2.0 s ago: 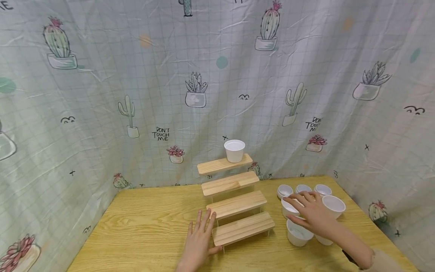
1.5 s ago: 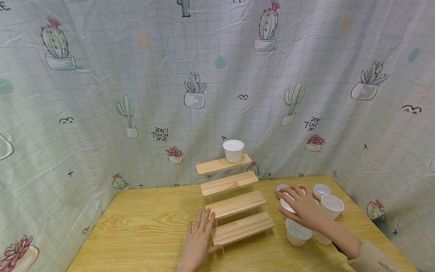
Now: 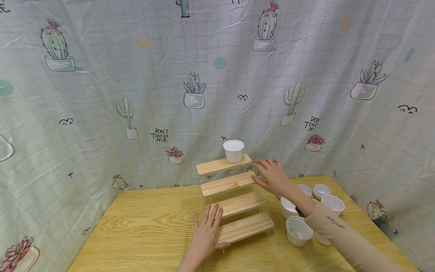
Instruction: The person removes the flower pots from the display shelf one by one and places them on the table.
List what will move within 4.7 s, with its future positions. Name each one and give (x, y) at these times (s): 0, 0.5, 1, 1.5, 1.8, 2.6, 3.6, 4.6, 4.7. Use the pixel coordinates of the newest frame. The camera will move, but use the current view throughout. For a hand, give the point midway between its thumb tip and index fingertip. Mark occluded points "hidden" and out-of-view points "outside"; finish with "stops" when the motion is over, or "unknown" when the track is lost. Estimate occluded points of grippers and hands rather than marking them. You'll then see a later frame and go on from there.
right hand: (250, 171) (244, 164) (236, 160) (232, 153) (229, 149) (222, 144) (220, 147) (224, 151) (224, 151)

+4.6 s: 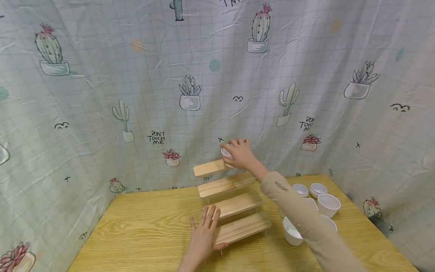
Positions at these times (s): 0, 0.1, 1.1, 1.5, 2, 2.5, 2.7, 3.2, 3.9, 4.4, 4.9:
white round plastic flower pot: (230, 156) (231, 156) (236, 172) (248, 179) (263, 184) (279, 192) (285, 194) (302, 202) (316, 212) (330, 218) (345, 223)
right hand: (220, 152) (220, 152) (226, 170) (237, 176) (251, 182) (267, 190) (274, 192) (288, 199) (304, 209) (318, 214) (331, 218)

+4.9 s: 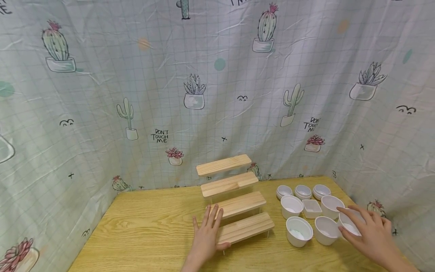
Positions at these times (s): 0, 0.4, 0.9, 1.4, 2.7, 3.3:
white round plastic flower pot: (351, 225) (359, 227) (365, 228) (361, 229) (352, 230) (352, 231)
right hand: (337, 220) (346, 221) (351, 220) (348, 222) (340, 226) (339, 227)

